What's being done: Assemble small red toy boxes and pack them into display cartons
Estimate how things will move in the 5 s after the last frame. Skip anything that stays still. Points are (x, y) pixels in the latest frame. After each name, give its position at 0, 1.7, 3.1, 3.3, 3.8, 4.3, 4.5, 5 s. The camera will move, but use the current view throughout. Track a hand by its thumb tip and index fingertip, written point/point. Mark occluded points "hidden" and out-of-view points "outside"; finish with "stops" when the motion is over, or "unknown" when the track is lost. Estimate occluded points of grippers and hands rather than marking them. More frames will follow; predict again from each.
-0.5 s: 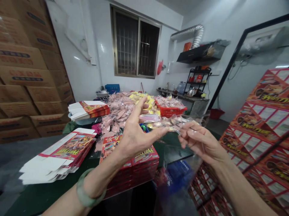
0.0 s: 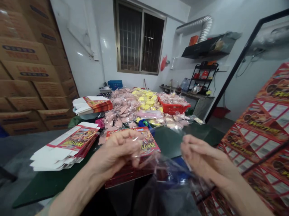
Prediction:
clear plastic bag: (166, 183) (131, 145) (131, 146) (131, 146) (131, 147) (131, 146) (131, 147) (134, 152)
left hand: (141, 143)/(141, 141) (115, 127)/(112, 133) (109, 129)/(105, 138) (108, 126)/(107, 135) (111, 125)/(105, 133) (110, 125)/(104, 132) (111, 127)/(103, 134) (94, 129)/(92, 136)
right hand: (189, 148)/(185, 144) (145, 126)/(150, 130) (147, 128)/(145, 127) stops

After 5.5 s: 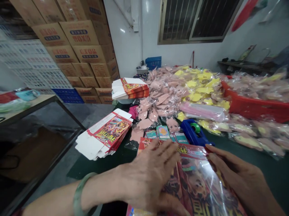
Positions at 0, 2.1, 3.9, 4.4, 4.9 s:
red display carton of toy boxes: (183, 183) (166, 209) (169, 193) stops
clear plastic bag: (187, 183) outside hidden hidden (166, 182)
left hand: (184, 206)/(183, 154) (188, 163)/(172, 166) unknown

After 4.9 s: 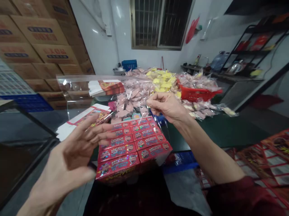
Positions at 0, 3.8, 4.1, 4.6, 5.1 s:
clear plastic bag: (115, 111) (117, 134) (114, 138) (113, 135) (113, 135)
left hand: (100, 144)/(99, 116) (106, 123)/(107, 127) (102, 120)/(102, 124) (94, 125)/(100, 135) (97, 125)/(100, 131)
right hand: (146, 102)/(152, 106) (119, 115)/(118, 100) (105, 128)/(110, 130) (105, 128)/(107, 133) (104, 129)/(105, 132)

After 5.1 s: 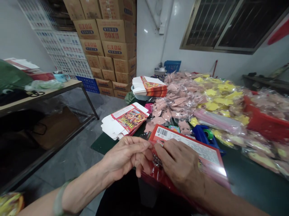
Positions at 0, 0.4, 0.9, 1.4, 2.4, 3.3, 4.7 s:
clear plastic bag: (172, 168) (172, 168) (172, 172) (175, 172) (178, 177) (176, 173) (176, 177)
left hand: (152, 143)/(153, 151) (155, 145)/(153, 149) (159, 145)/(159, 154) (159, 148)/(158, 157) (161, 150)/(161, 165) (156, 148)/(153, 148) (158, 156)/(157, 160)
right hand: (160, 152)/(155, 151) (160, 150)/(156, 151) (156, 144)/(154, 150) (163, 137)/(163, 142) (164, 149)/(165, 155) (158, 150)/(158, 150) (161, 152)/(160, 158)

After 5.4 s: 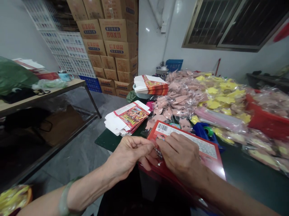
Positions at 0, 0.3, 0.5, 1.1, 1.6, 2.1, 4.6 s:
clear plastic bag: (174, 165) (173, 165) (172, 167) (172, 170) (172, 169) (172, 165) (173, 159)
left hand: (157, 146)/(157, 153) (158, 147)/(157, 153) (160, 148)/(158, 154) (157, 152)/(158, 158) (157, 150)/(157, 158) (156, 153)/(157, 159) (156, 134)/(153, 137)
right hand: (161, 146)/(160, 152) (160, 144)/(158, 149) (159, 144)/(158, 148) (158, 145)/(160, 155) (157, 146)/(157, 154) (163, 136)/(163, 143) outside

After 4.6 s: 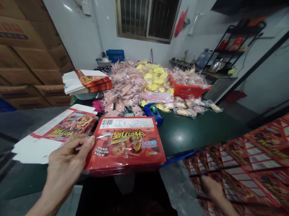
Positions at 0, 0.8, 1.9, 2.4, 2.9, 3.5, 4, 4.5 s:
red display carton of toy boxes: (126, 146) (126, 146) (126, 146) (126, 146) (126, 146) (126, 146) (126, 146) (131, 144)
clear plastic bag: (121, 153) (118, 149) (121, 147) (120, 148) (122, 146) (127, 144) (128, 147) (131, 146)
left hand: (93, 139)/(93, 144) (86, 143)/(87, 141) unknown
right hand: (191, 166)/(194, 173) (138, 143)/(142, 142) (148, 133)/(140, 118) (149, 137)/(153, 137) (154, 129)/(160, 135) (154, 124)/(160, 130) (153, 127)/(157, 133) (152, 127)/(158, 127)

